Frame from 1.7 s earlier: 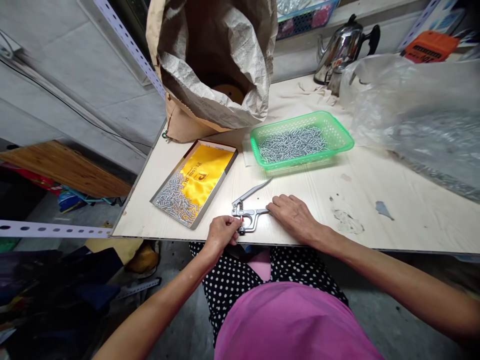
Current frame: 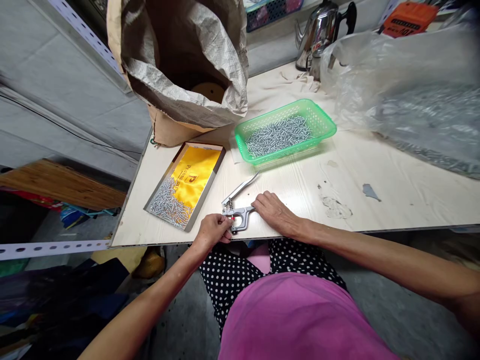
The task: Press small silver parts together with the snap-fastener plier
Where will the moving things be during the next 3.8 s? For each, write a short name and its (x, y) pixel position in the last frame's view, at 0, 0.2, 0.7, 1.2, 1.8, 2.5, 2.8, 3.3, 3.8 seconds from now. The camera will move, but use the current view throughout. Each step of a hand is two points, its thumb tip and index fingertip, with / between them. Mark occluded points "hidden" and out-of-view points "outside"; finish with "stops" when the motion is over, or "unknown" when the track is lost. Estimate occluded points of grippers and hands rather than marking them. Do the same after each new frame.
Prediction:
left hand: (234, 220)/(232, 226) (233, 220)/(231, 225) (237, 222)/(234, 227) (230, 217)/(227, 222) (236, 223)/(232, 226) (236, 230)/(234, 232) stops
right hand: (256, 208)/(255, 209) (256, 208)/(255, 210) (256, 208)/(254, 210) (257, 208)/(255, 210) (255, 208)/(254, 211) (255, 210)/(256, 213) (256, 209)/(256, 213) (255, 210)/(256, 213) (247, 184)/(246, 187)

